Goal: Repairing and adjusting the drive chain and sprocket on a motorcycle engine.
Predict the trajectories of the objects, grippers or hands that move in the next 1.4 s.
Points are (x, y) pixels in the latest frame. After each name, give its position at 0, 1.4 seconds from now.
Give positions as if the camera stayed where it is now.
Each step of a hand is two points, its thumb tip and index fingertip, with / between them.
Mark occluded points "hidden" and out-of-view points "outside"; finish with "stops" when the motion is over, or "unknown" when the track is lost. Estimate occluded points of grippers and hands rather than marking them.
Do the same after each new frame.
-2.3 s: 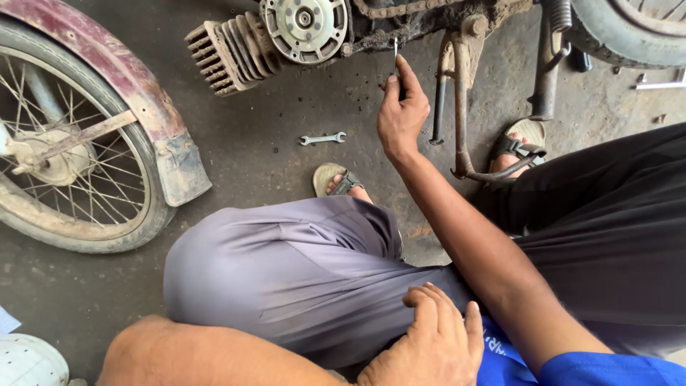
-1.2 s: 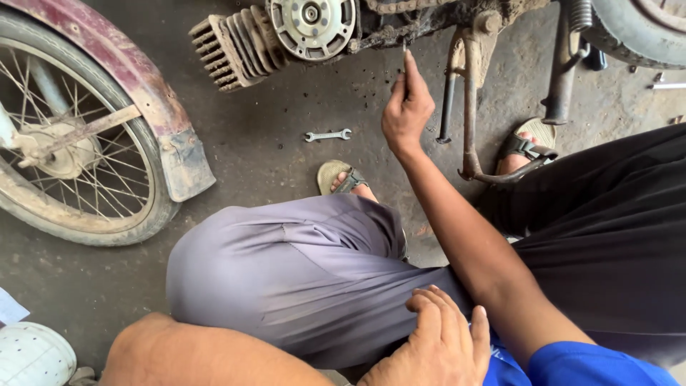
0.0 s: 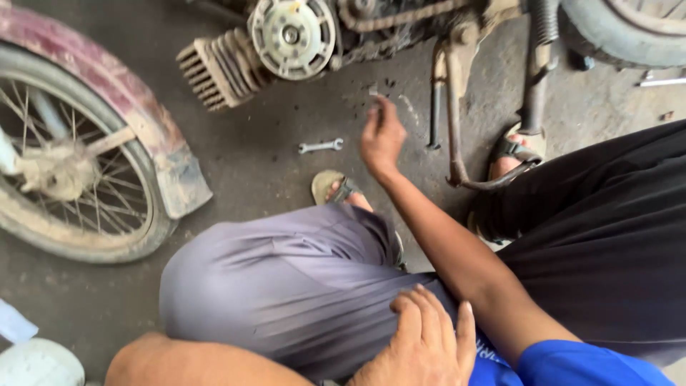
red-handled screwdriver: (378, 105) (407, 68)
right hand: (374, 108)/(378, 96) (407, 76)/(408, 68)

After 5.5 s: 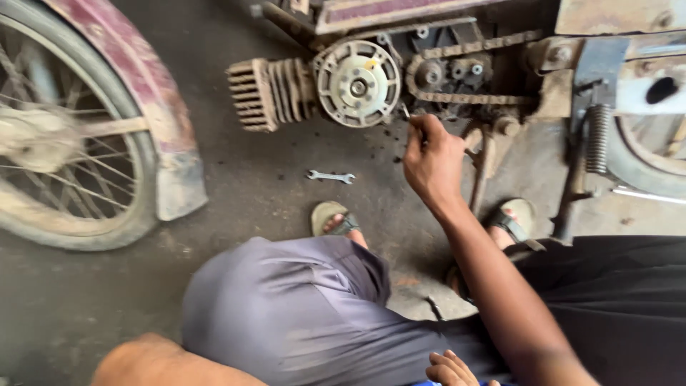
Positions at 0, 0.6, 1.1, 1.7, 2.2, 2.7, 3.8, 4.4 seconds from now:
red-handled screwdriver: (412, 123) (404, 134) (399, 130) (382, 120) (373, 126) (382, 140) (390, 120) (385, 122)
right hand: (414, 129)/(409, 123) (410, 140)/(406, 135) (404, 127)/(401, 126) (387, 127)/(384, 122) (375, 133)/(376, 129) (387, 142)/(389, 133) (397, 131)/(392, 125) (391, 133)/(382, 117)

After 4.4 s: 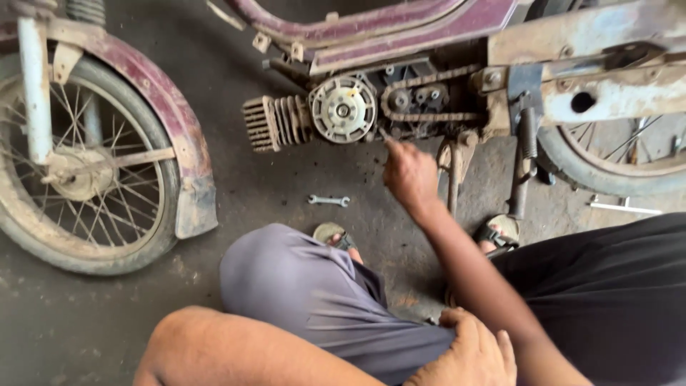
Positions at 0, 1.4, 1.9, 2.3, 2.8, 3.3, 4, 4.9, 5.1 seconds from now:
red-handled screwdriver: (388, 142) (376, 144) (372, 143) (371, 137) (367, 155) (364, 156) (365, 160) (360, 160) (362, 166)
left hand: (491, 360)/(497, 327) (478, 359)/(484, 324) (462, 343)/(462, 306) (446, 324)/(449, 286) (442, 305)/(449, 272) (447, 307)/(455, 270) (441, 308)/(451, 274) (445, 309)/(454, 275) (438, 308)/(450, 273)
right hand: (393, 150)/(386, 137) (379, 148)/(376, 137) (373, 148)/(372, 142) (371, 147)/(371, 140) (370, 162)/(371, 151) (364, 165)/(365, 156) (366, 169)/(368, 160) (361, 168)/(362, 161) (362, 175)/(364, 162)

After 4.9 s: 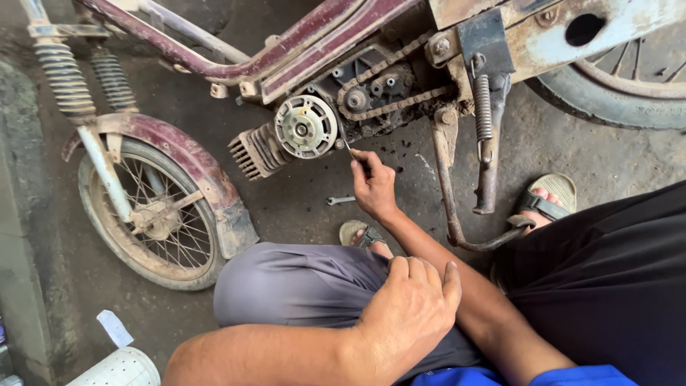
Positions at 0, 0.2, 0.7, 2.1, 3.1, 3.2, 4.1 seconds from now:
red-handled screwdriver: (352, 153) (351, 160) (351, 143) (353, 149) (351, 141) (352, 138) (356, 126)
left hand: (434, 302)/(445, 263) (425, 302)/(439, 261) (425, 300)/(437, 261) (416, 306)/(424, 266) (424, 299)/(429, 262) (426, 301)/(432, 264) (440, 342)/(448, 306)
right hand: (354, 161)/(353, 154) (354, 168)/(353, 154) (357, 150)/(353, 137) (358, 160)/(358, 152) (351, 162)/(350, 144) (351, 159)/(351, 140) (357, 134)/(353, 124)

